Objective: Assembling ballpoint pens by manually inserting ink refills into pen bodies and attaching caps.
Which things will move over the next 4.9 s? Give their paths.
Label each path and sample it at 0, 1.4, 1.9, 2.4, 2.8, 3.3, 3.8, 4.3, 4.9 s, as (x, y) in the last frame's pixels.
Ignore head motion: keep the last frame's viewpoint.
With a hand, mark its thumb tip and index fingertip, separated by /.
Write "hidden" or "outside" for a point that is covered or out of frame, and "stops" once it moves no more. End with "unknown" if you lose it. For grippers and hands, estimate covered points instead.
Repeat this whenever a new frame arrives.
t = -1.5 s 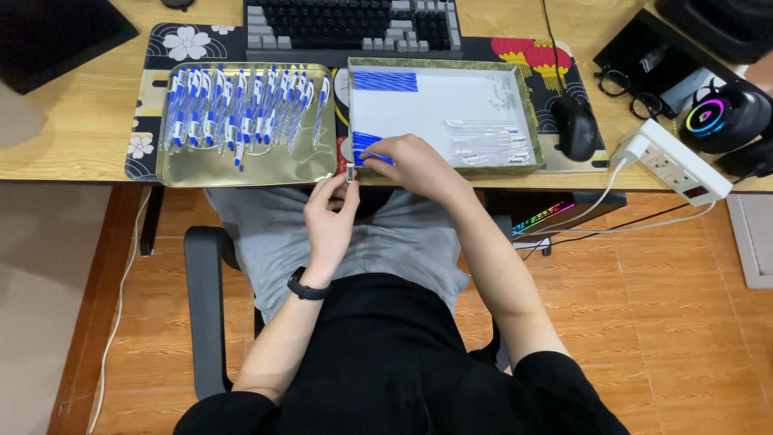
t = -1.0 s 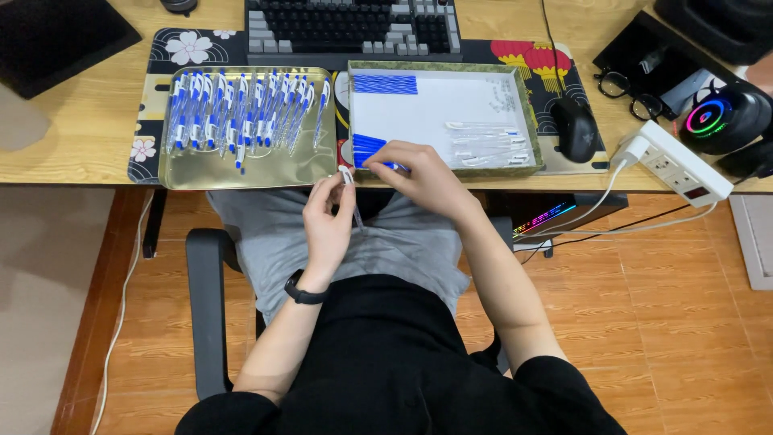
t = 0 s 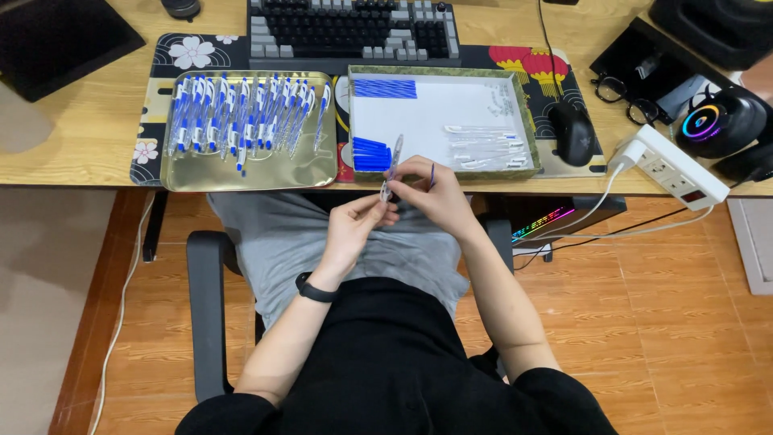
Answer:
blue ink refill: (432, 176) (485, 119) (509, 113) (472, 143) (500, 85) (493, 94) (483, 103) (402, 197) (410, 108)
clear pen body with white clip: (393, 167) (473, 133) stops
blue ink refill: hidden (400, 196) (400, 195) (405, 200) (403, 198) (406, 200) (407, 197) (376, 182) (387, 91)
left hand: (385, 202)/(389, 192) (398, 215)/(404, 208) (400, 216)/(406, 210) (401, 220)/(408, 213) (401, 217)/(408, 211) (403, 220)/(411, 214) (403, 218)/(411, 214) (391, 207)/(402, 205) (397, 215)/(409, 211)
right hand: (385, 185)/(384, 176) (491, 137)/(488, 134) (479, 126)/(473, 120) (430, 157)/(424, 155) (490, 100)/(488, 106) (490, 104)/(516, 117) (491, 111)/(497, 123) (397, 198)/(385, 190) (407, 114)/(401, 101)

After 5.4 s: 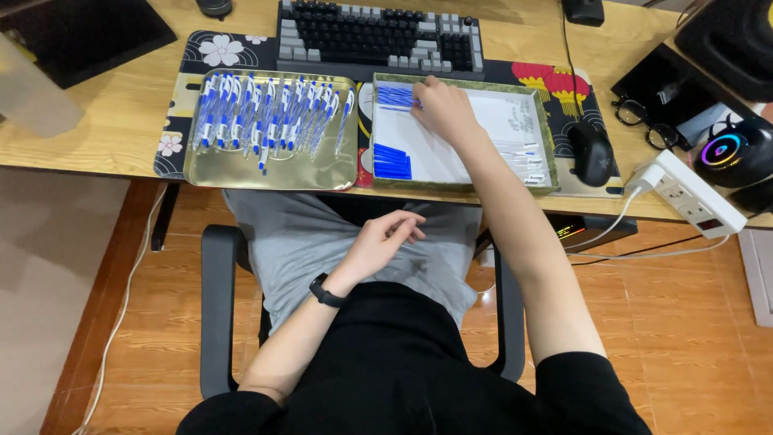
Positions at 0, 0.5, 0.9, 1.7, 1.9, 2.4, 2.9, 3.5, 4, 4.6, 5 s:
blue ink refill: (434, 98) (433, 80) (453, 203) (452, 196) (444, 199) (455, 198) (455, 194) (434, 206) (424, 223) (418, 230) (428, 211)
clear pen body with white clip: (344, 121) (344, 121) (344, 121) (331, 106) (353, 123) (410, 202) (390, 197) (375, 188) (384, 200) (370, 188) (383, 195)
left hand: (413, 222)/(424, 223) (412, 224)/(423, 226) (402, 217)/(415, 219) (325, 132)/(326, 124) (338, 165)/(335, 141) (392, 217)/(400, 198) (393, 207)/(394, 194) (366, 190)/(371, 185) (382, 198)/(380, 185) (377, 193)/(375, 182) (388, 201)/(382, 184)
right hand: (416, 107)/(418, 102) (432, 91)/(418, 98) (448, 198)/(431, 210) (441, 194)/(423, 205) (433, 192)/(419, 194) (439, 193)/(433, 181) (445, 187)/(433, 174) (416, 200)/(407, 192) (399, 207)/(393, 197) (392, 211)/(387, 201) (404, 203)/(397, 198)

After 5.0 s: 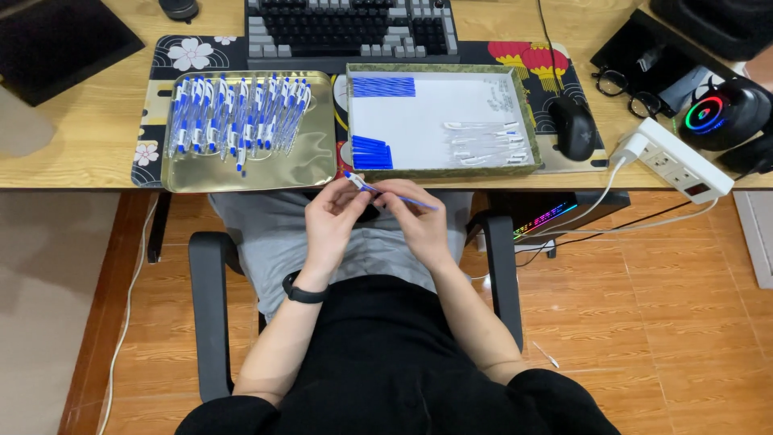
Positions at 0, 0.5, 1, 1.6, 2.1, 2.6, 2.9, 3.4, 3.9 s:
blue ink refill: (408, 199) (415, 189) (423, 189) (418, 129) (372, 119) (405, 166) (412, 213) (431, 173) (544, 79)
clear pen body with white clip: (365, 187) (367, 192) (376, 206) (399, 209) (399, 209) (381, 216) (380, 213) (400, 162) (492, 61)
blue pen plunger: hidden hidden (387, 192) (396, 133) (365, 142) hidden hidden hidden hidden
blue ink refill: hidden hidden hidden hidden hidden hidden hidden (384, 202) (382, 172)
left hand: (369, 192)/(362, 175) (377, 200)/(369, 186) (388, 205)/(375, 203) (400, 223)/(397, 210) (395, 221)/(397, 206) (379, 210)/(376, 176) (357, 192)/(359, 181) (379, 203)/(385, 201) (374, 202)/(379, 200)
right hand: (383, 193)/(375, 188) (404, 184)/(391, 176) (388, 196)/(388, 187) (394, 136)/(393, 130) (362, 135)/(360, 132) (392, 180)/(382, 179) (391, 212)/(375, 191) (390, 177)/(390, 169) (486, 81)/(483, 60)

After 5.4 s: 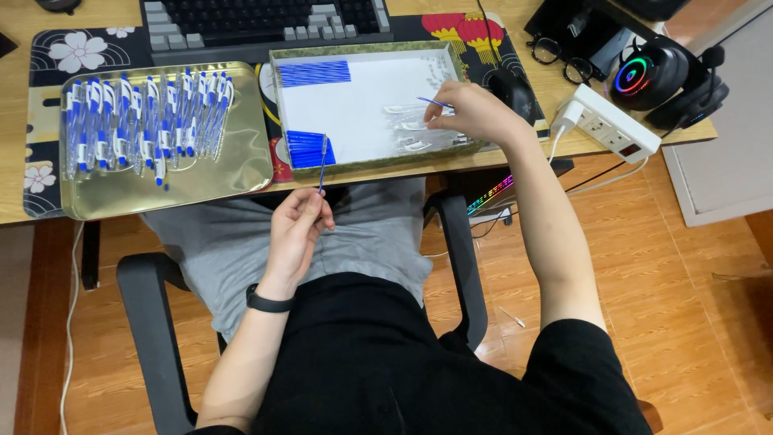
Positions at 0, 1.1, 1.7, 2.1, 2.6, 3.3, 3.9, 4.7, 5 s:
blue ink refill: (435, 103) (420, 29) (372, 92) (327, 150) (310, 183) (319, 102) (325, 55) (447, 139) (434, 132)
blue ink refill: (322, 167) (332, 170) (326, 166) (305, 175) (270, 197) (305, 81) hidden hidden hidden
clear pen body with white clip: (222, 114) (222, 114) (222, 114) (222, 114) (222, 114) (222, 114) (222, 114) (220, 116) (256, 115)
left hand: (318, 197)/(324, 197) (323, 199)/(328, 201) (318, 197)/(323, 199) (306, 195)/(313, 194) (305, 201)/(315, 198) (315, 203)/(329, 207) (301, 197)/(319, 201) (222, 142)/(217, 132) (252, 162)/(237, 136)
right hand: (431, 125)/(429, 126) (414, 48)/(418, 60) (448, 52)/(454, 56) (312, 156)/(300, 155) (288, 204)/(279, 200) (333, 78)/(333, 84) (336, 64)/(352, 84) (435, 134)/(414, 142) (422, 139)/(401, 131)

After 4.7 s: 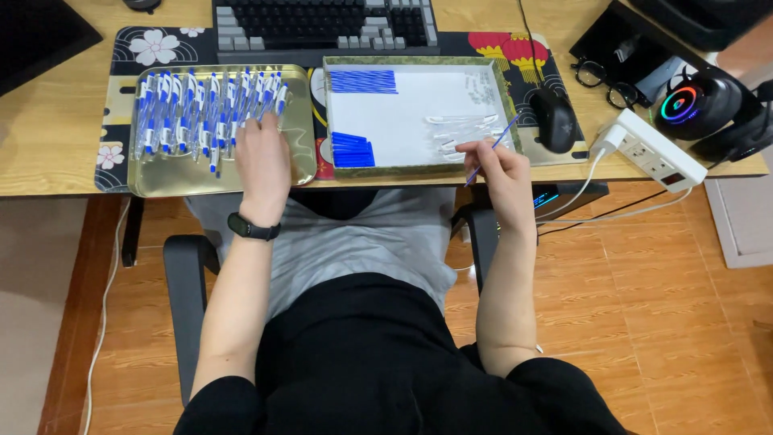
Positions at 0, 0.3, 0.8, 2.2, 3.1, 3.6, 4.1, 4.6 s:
blue ink refill: (493, 147) (481, 140) (408, 189) (387, 218) (429, 183) (423, 198) (449, 194) (447, 143)
clear pen body with white clip: (277, 111) (314, 111) (388, 197) (341, 183) (365, 209) (365, 206) (375, 202) (398, 222)
blue pen plunger: hidden hidden hidden hidden hidden (377, 189) (395, 186) (402, 151)
left hand: (275, 135)/(273, 125) (306, 154)/(296, 129) (385, 212)/(396, 200) (341, 184)/(338, 173) (374, 208)/(368, 192) (376, 208)/(363, 199) (381, 210)/(370, 202) (395, 231)/(400, 221)
right hand: (481, 141)/(459, 148) (468, 145)/(449, 136) (382, 202)/(376, 189) (362, 206)/(353, 196) (409, 172)/(386, 202) (375, 195)/(372, 186) (399, 184)/(397, 179) (399, 146)/(400, 137)

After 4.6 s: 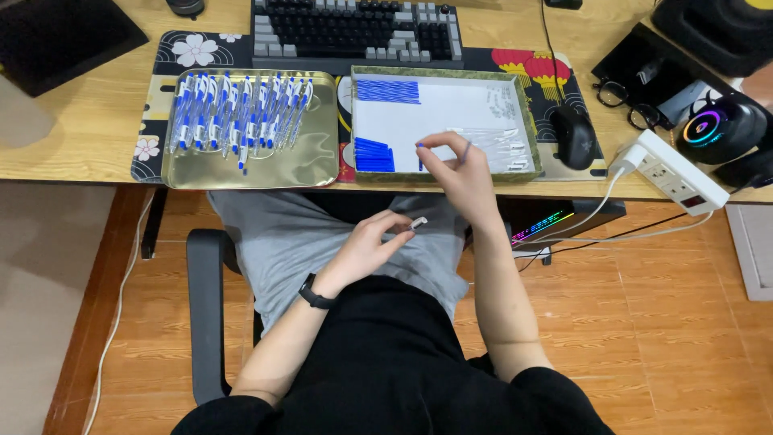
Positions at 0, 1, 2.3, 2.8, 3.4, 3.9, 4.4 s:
blue ink refill: (465, 151) (402, 122) (463, 174) (544, 103) (512, 144) (450, 170) (481, 77)
clear pen body with white clip: (412, 226) (409, 218) (414, 172) (512, 74) (492, 147) (490, 141) hidden
blue pen plunger: (420, 157) (374, 142) hidden hidden hidden hidden hidden
blue ink refill: hidden hidden (394, 212) (402, 196) (402, 192) (407, 195) (405, 189)
left hand: (408, 235)/(414, 225) (405, 231)/(411, 215) (396, 214)/(401, 209) stops
right hand: (418, 152)/(419, 143) (382, 132)/(378, 133) (408, 172)/(405, 163) (513, 78)/(497, 50) (501, 159)/(503, 146) (416, 183)/(410, 179) (487, 106)/(491, 104)

